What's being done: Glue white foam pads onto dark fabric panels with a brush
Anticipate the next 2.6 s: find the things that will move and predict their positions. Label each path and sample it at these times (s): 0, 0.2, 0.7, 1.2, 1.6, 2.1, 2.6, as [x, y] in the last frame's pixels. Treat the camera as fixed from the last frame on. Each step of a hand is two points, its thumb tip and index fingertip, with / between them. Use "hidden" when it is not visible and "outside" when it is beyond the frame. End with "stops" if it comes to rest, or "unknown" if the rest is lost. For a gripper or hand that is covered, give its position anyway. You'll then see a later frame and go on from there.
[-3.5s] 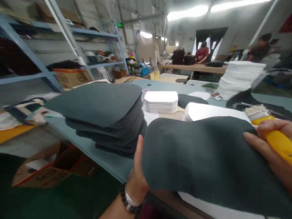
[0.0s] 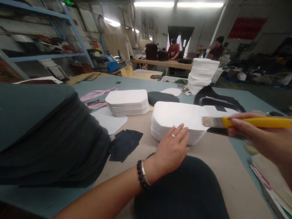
yellow-handled glue brush: hidden [181, 110] [166, 95] [170, 91] [202, 93] [222, 108] [183, 117]
left hand: [186, 148]/[189, 136] [192, 146]/[190, 131] [190, 143]/[189, 133] [187, 139]/[189, 132] [188, 141]/[189, 132] [190, 143]/[190, 132] [188, 100]/[183, 115]

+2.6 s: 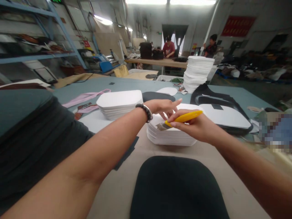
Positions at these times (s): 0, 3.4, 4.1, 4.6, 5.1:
yellow-handled glue brush: [179, 120] [283, 168] [247, 207] [244, 206] [241, 204]
white oval foam pad: [176, 120] [186, 145] [182, 199] [182, 201] [177, 201]
left hand: [184, 100]/[180, 115] [135, 143]/[131, 142] [145, 181]/[138, 191] [144, 182]/[138, 193] [145, 182]/[136, 194]
right hand: [174, 124]/[172, 124] [248, 162]/[261, 161] [228, 209]/[233, 209] [225, 209]/[230, 209] [223, 206]/[228, 210]

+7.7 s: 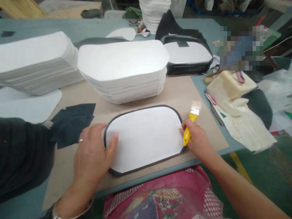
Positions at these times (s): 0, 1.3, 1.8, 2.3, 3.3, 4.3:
yellow-handled glue brush: [191, 123] [189, 115] [189, 114] [190, 114] [191, 115] [171, 118]
left hand: [117, 135]/[107, 124] [152, 142]/[149, 124] [150, 142]/[145, 125] [104, 143]/[104, 143] [108, 141]/[103, 146] [135, 137]/[132, 122]
right hand: [182, 130]/[182, 129] [178, 117]/[173, 106] unknown

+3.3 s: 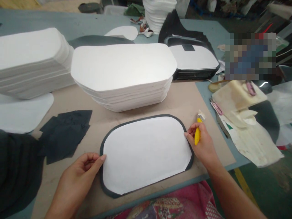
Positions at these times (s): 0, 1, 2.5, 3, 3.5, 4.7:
yellow-handled glue brush: [198, 128] [177, 131] hidden hidden [163, 154] [166, 116]
white oval foam pad: [147, 155] [136, 166] stops
small black fabric patch: hidden hidden hidden [59, 147] [51, 158] [147, 129]
left hand: [107, 156]/[100, 160] [137, 153]/[134, 135] [100, 151]/[101, 139] [51, 151]/[56, 155] [30, 165]/[36, 168] [134, 128]/[136, 131]
right hand: [185, 133]/[191, 129] [169, 142]/[170, 140] unknown

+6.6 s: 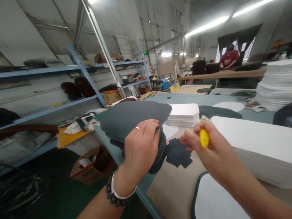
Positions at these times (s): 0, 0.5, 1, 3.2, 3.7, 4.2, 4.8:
yellow-handled glue brush: [203, 135] outside hidden hidden hidden hidden [226, 107]
dark oval fabric panel: [135, 119] [174, 139] outside outside stops
left hand: [157, 128]/[160, 126] [165, 153]/[176, 153] [197, 215]/[201, 207] unknown

